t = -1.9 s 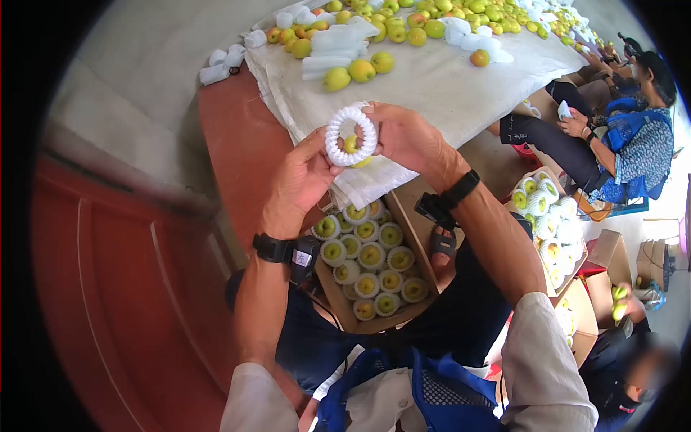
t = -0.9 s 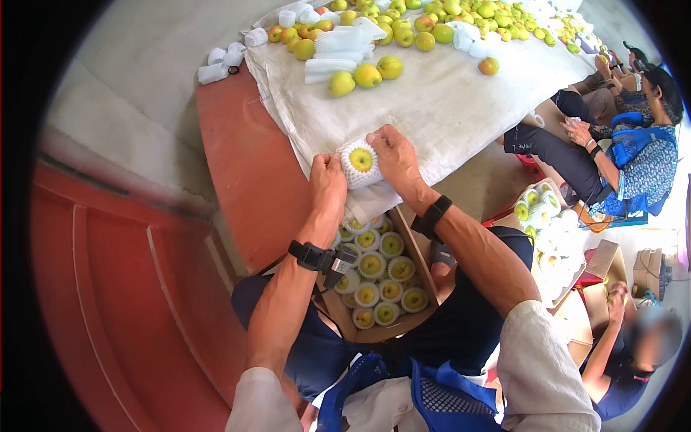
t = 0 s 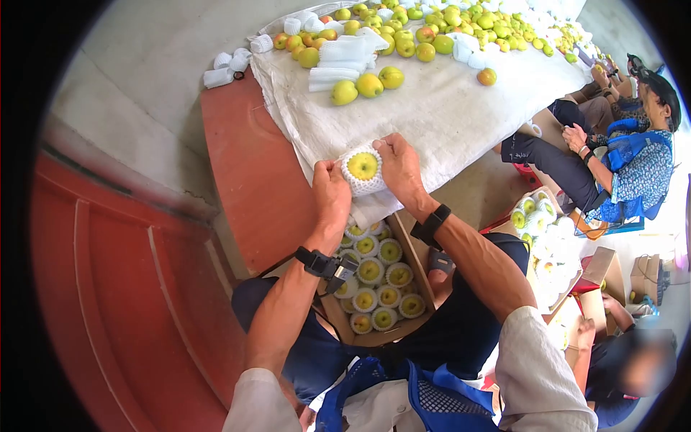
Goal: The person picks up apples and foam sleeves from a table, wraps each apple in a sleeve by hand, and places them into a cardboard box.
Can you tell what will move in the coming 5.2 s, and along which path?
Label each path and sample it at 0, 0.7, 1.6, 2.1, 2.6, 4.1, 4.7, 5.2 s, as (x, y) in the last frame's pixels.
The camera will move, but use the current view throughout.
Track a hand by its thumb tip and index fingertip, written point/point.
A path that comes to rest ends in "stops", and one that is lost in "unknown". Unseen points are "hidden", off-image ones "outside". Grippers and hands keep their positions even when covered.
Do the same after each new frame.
yellow-green apple: (363, 166) (357, 161) (371, 163) (374, 160) (386, 159) (381, 163) (381, 163) (371, 166)
white foam net sleeve: (363, 171) (355, 167) (368, 171) (371, 168) (382, 166) (386, 167) (382, 164) (372, 164)
left hand: (336, 161)/(340, 165) (335, 163)/(345, 160) (354, 175)/(364, 169) (353, 170)/(366, 165) (363, 156)/(377, 152) (378, 158)/(383, 155) (370, 158)/(378, 156) (365, 162)/(372, 156)
right hand: (379, 143)/(382, 147) (381, 135)/(384, 136) (394, 137)/(398, 139) (395, 133)/(399, 136) (400, 130)/(402, 133) (409, 126)/(418, 122) (402, 122)/(415, 114) (394, 131)/(385, 152)

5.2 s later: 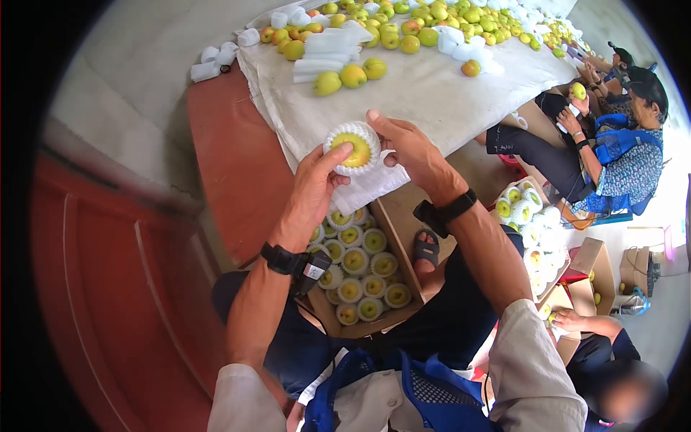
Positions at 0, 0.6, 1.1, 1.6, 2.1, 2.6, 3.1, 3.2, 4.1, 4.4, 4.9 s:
yellow-green apple: (351, 150) (360, 160) (367, 150) (368, 148) (354, 148) (380, 214) (344, 268) (339, 288) (339, 247) (359, 236) (360, 228)
white foam net sleeve: (352, 149) (358, 157) (367, 152) (368, 150) (353, 155) (368, 218) (341, 273) (335, 292) (336, 249) (356, 237) (357, 229)
left hand: (345, 146)/(352, 142) (357, 167)/(355, 150) (365, 163)/(368, 147) (348, 152)/(365, 146) (336, 150)/(346, 148) (366, 203)/(362, 197) (297, 144)/(310, 146) (295, 144)/(308, 146) (269, 134)/(288, 137) (267, 132)/(286, 135) (260, 128)/(278, 130)
right hand: (373, 116)/(365, 137) (370, 125)/(368, 141) (387, 109)/(380, 118) (398, 104)/(389, 111) (363, 143)/(372, 110) (375, 232)/(372, 192) (346, 283)/(344, 255) (339, 301)/(337, 275) (336, 260)/(346, 234) (357, 249)/(369, 226) (365, 236)/(367, 220)

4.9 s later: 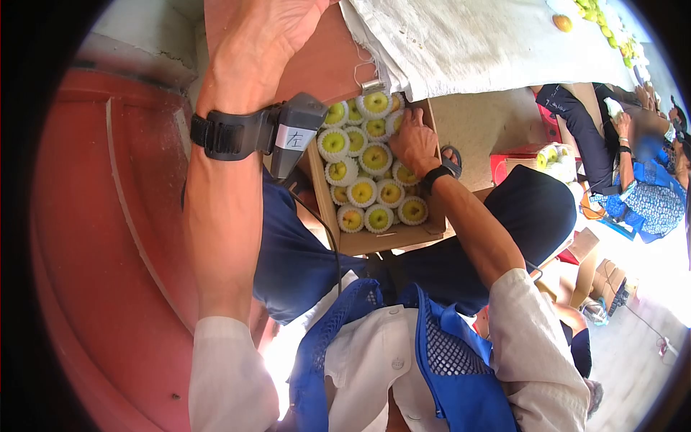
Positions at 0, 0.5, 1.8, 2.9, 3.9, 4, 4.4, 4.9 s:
right hand: (401, 135)/(409, 116) (396, 135)/(409, 115) outside outside outside outside outside outside

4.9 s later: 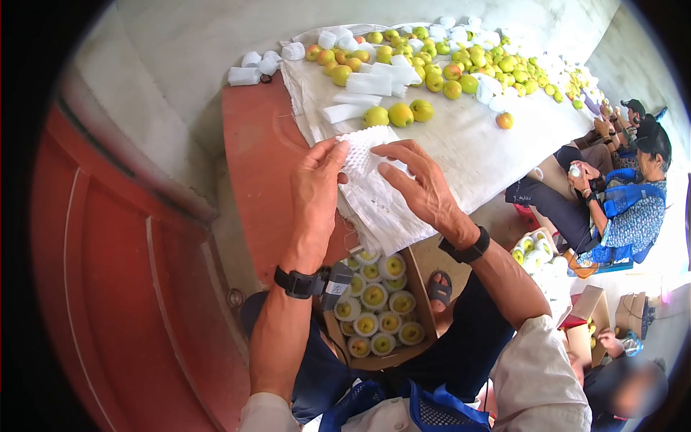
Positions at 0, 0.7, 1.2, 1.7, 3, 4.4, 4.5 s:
white foam net sleeve: (366, 150) (374, 164) (387, 168) (390, 170) (388, 174) (403, 162) (403, 164)
left hand: (345, 143)/(348, 141) (365, 160)/(367, 154) (385, 169)/(384, 158) (364, 163)/(375, 162) (364, 162)/(378, 147) (380, 174)/(368, 150) (362, 161)/(361, 149)
right hand: (387, 176)/(381, 153) (384, 172)/(376, 161) (393, 173)/(401, 166) (405, 157)/(393, 167) (413, 158)/(393, 161) (428, 157)/(424, 162) (426, 162)/(423, 163)

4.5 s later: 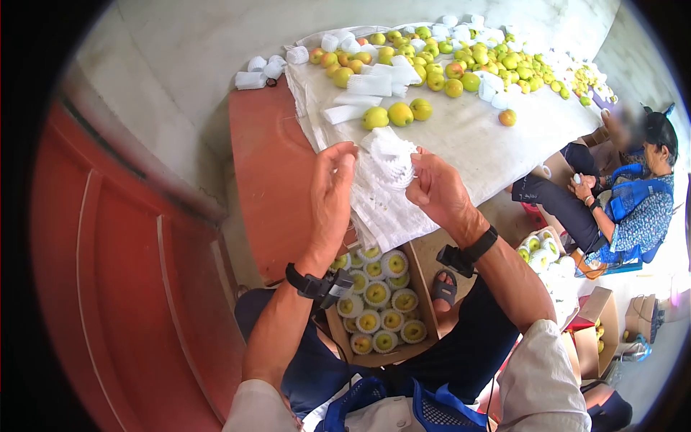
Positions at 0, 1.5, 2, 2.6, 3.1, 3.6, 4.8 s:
white foam net sleeve: (393, 161) (342, 160) (318, 145) (318, 143) (322, 148) (332, 155) (375, 174)
yellow-green apple: (420, 109) (420, 109) (420, 109) (433, 119) (392, 186) (383, 200) (380, 202)
left hand: (350, 158)/(351, 147) (322, 147)/(340, 140) (297, 140)/(309, 130) (296, 139)/(309, 126) (305, 143)/(313, 136) (320, 146)/(326, 143) (342, 149)/(360, 150)
right hand: (415, 158)/(413, 159) (415, 157)/(409, 162) (436, 126)/(436, 107) (428, 125)/(436, 109) (394, 199)/(390, 173) (393, 215)/(377, 185) (403, 164)/(391, 164)

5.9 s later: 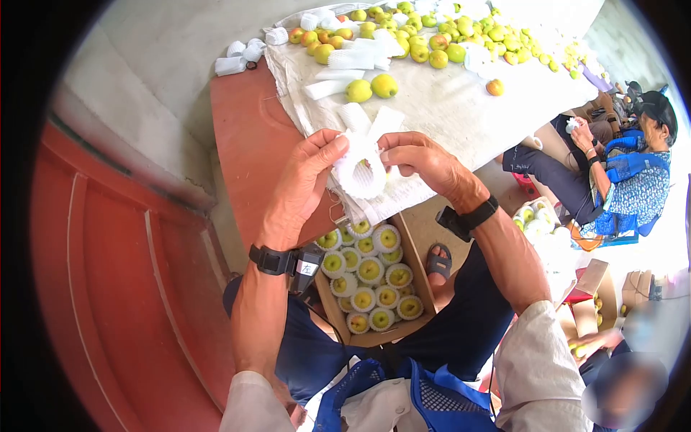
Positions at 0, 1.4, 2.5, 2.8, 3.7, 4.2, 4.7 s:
white foam net sleeve: (361, 167) (375, 175) (372, 164) (371, 161) (383, 150) stops
yellow-green apple: (365, 165) (373, 168) (369, 155) (369, 153) (380, 145) (386, 146) (389, 148)
left hand: (342, 141)/(351, 141) (352, 156)/(352, 162) (341, 147)/(352, 148) (340, 147)/(352, 148) (380, 143)/(378, 141) (375, 142)/(383, 142) (395, 154)/(378, 138)
right hand: (388, 157)/(378, 157) (381, 151)/(385, 154) (389, 131)/(385, 136) (390, 125)/(387, 127) (420, 118)/(410, 125) (425, 116)/(417, 120) (421, 123)/(404, 128)

